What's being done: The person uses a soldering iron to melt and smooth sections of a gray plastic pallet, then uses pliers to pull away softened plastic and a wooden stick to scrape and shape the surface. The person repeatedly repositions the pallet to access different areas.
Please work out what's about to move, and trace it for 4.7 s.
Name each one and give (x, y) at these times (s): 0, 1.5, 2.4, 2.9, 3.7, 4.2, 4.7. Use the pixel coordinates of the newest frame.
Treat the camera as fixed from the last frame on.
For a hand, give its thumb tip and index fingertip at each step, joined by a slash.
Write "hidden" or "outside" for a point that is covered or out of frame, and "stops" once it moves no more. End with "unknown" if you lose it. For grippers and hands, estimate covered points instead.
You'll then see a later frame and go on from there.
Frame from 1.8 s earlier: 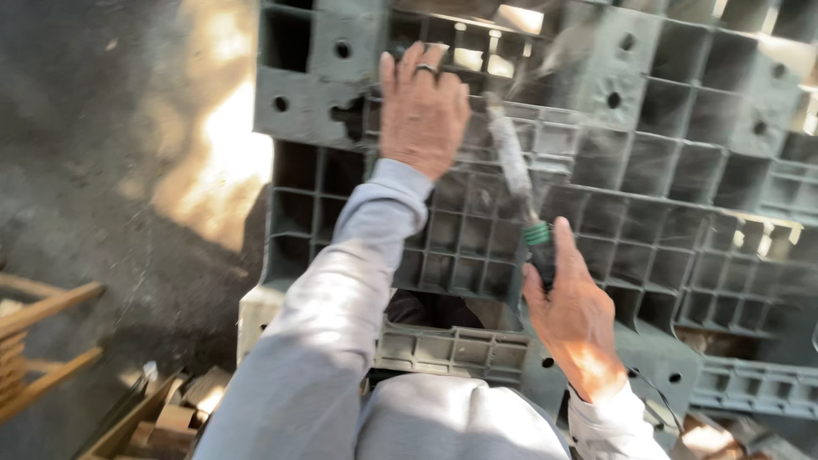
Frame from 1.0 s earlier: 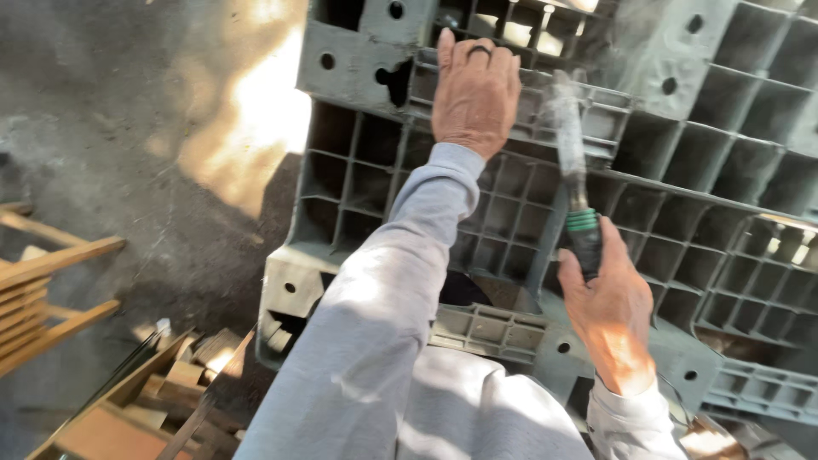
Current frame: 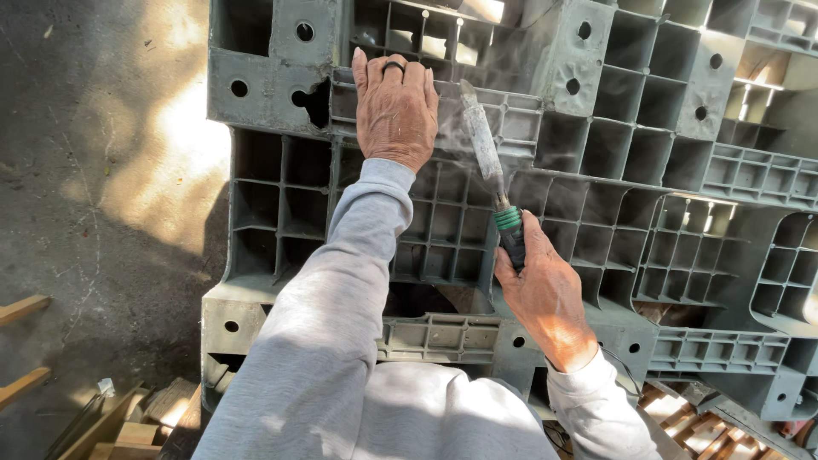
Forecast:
soldering iron with green and black handle: (500, 195) (504, 194) (511, 196) (528, 191) (531, 181) (556, 165) (581, 89)
right hand: (501, 254)/(527, 212) (506, 252)/(532, 211) (512, 252)/(540, 211) (547, 257)/(519, 234) (572, 224)/(535, 220) (591, 201)/(583, 185) (634, 116)/(620, 70)

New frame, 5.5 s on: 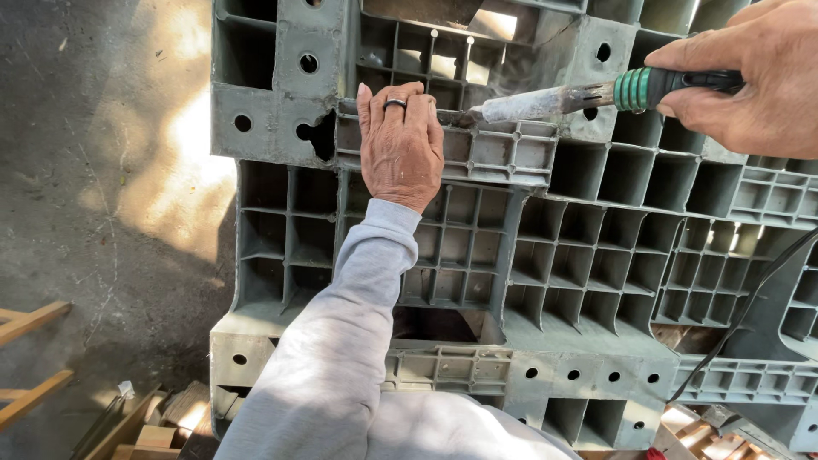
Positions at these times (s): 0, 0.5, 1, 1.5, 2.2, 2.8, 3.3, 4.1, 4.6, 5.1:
soldering iron with green and black handle: (597, 96) (604, 93) (606, 95) (624, 159) (552, 216) (583, 177) (583, 162) (581, 191) (587, 194) (597, 150)
left hand: (434, 108)/(430, 105) (435, 108)/(431, 105) (433, 109)/(430, 106) (425, 106)/(421, 82) (426, 111)/(427, 92) (423, 112)/(423, 95) (423, 113)/(423, 96) (424, 109)/(424, 94) (426, 111)/(425, 93) (419, 115)/(420, 87)
right hand: (673, 109)/(654, 67) (681, 102)/(660, 63) (684, 106)/(663, 63) (670, 239)/(658, 190) (579, 274)/(574, 228) (637, 246)/(634, 178) (698, 221)/(624, 186) (622, 249)/(618, 221) (628, 255)/(628, 210) (665, 196)/(641, 141)

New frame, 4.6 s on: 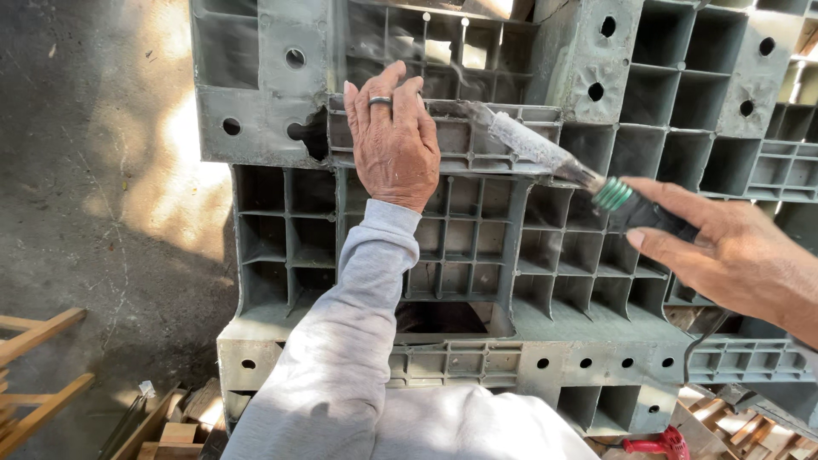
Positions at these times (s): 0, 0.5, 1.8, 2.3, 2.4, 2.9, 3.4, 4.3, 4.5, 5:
soldering iron with green and black handle: (589, 179) (599, 133) (561, 163) (575, 154) (581, 152) (570, 155) (590, 151) (613, 156) (608, 148) (595, 144)
left hand: (419, 100)/(417, 82) (411, 105)/(410, 76) (404, 114)/(398, 74) (403, 115)/(400, 76) stops
right hand: (634, 240)/(633, 193) (671, 178)/(645, 121) (615, 224)/(614, 155) (635, 209)/(625, 147) (642, 203)/(629, 140) (633, 208)/(622, 143) (651, 200)/(634, 139) (688, 205)/(665, 141) (685, 198)/(661, 134) (665, 186)/(643, 132)

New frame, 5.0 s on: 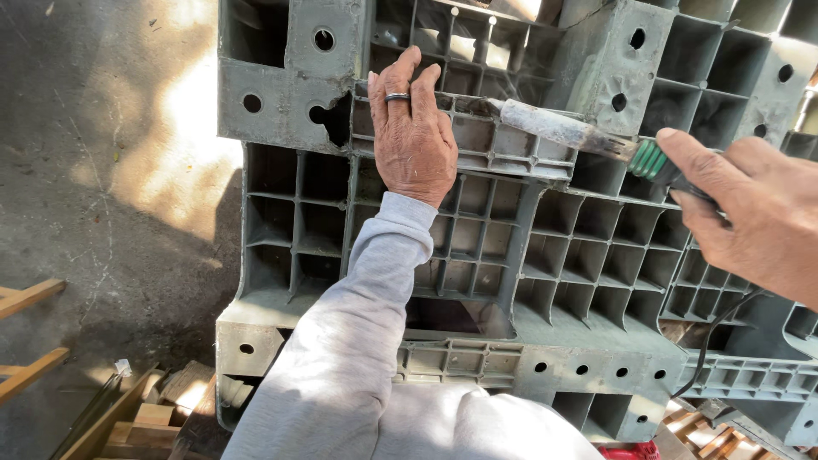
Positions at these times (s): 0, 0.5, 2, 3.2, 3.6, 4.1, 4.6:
soldering iron with green and black handle: (619, 148) (606, 151) (627, 143) (655, 164) (628, 161) (607, 170) (613, 167)
right hand: (685, 196)/(669, 140) (664, 204)/(656, 143) (691, 190)/(679, 131) (700, 223)/(696, 161) (678, 221)/(675, 163) (648, 228)/(651, 183) (654, 221)/(655, 162)

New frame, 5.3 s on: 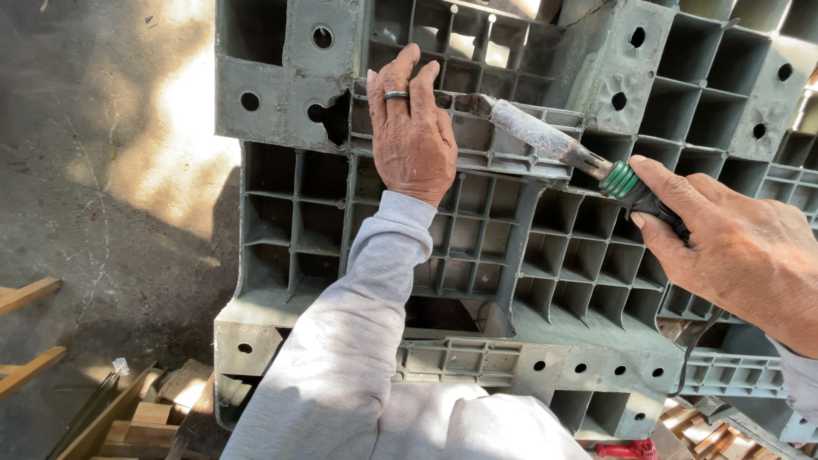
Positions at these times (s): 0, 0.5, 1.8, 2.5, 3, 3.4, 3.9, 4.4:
soldering iron with green and black handle: (597, 167) (622, 167) (621, 139) (610, 133) (657, 155) (626, 170) (619, 163) (676, 283)
right hand: (646, 231)/(645, 166) (669, 222)/(671, 159) (719, 194)/(668, 145) (727, 182)/(656, 137) (715, 219)/(713, 156) (675, 225)/(677, 169) (668, 223)/(668, 167) (649, 355)/(671, 313)

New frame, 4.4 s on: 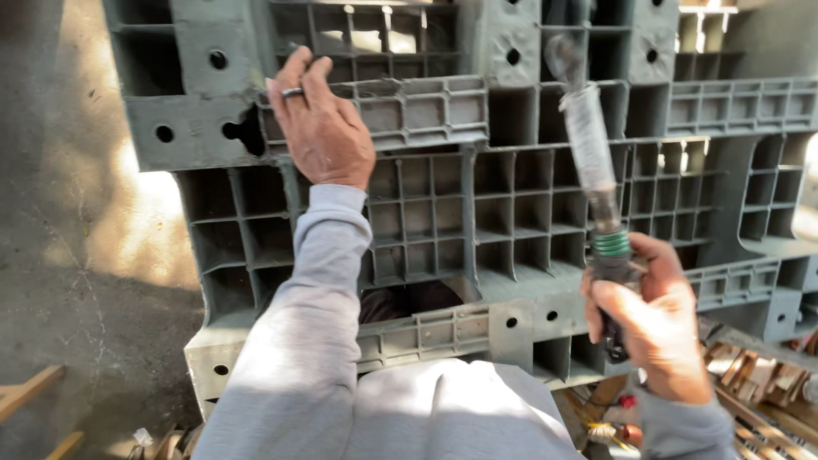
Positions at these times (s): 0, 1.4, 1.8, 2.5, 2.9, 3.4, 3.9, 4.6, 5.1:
soldering iron with green and black handle: (605, 211) (568, 357) outside (642, 388) (631, 339) (665, 321) (684, 320) (700, 335) (670, 391)
long-nose pliers with yellow and black handles: hidden hidden hidden hidden hidden (732, 322) (702, 307) (812, 408) (716, 433)
left hand: (331, 95)/(324, 62) (318, 165)/(310, 150) outside (625, 437)/(619, 423) (620, 383)/(612, 369) (662, 364)/(649, 348) (684, 359)/(666, 345) (695, 369)/(687, 352) (658, 418)/(659, 403)
right hand: (597, 286)/(610, 241) (578, 428)/(553, 387) outside outside/(594, 453) (594, 413)/(592, 400) (724, 335)/(725, 329) (690, 320)/(699, 313) (794, 408)/(781, 410) (713, 457)/(684, 434)

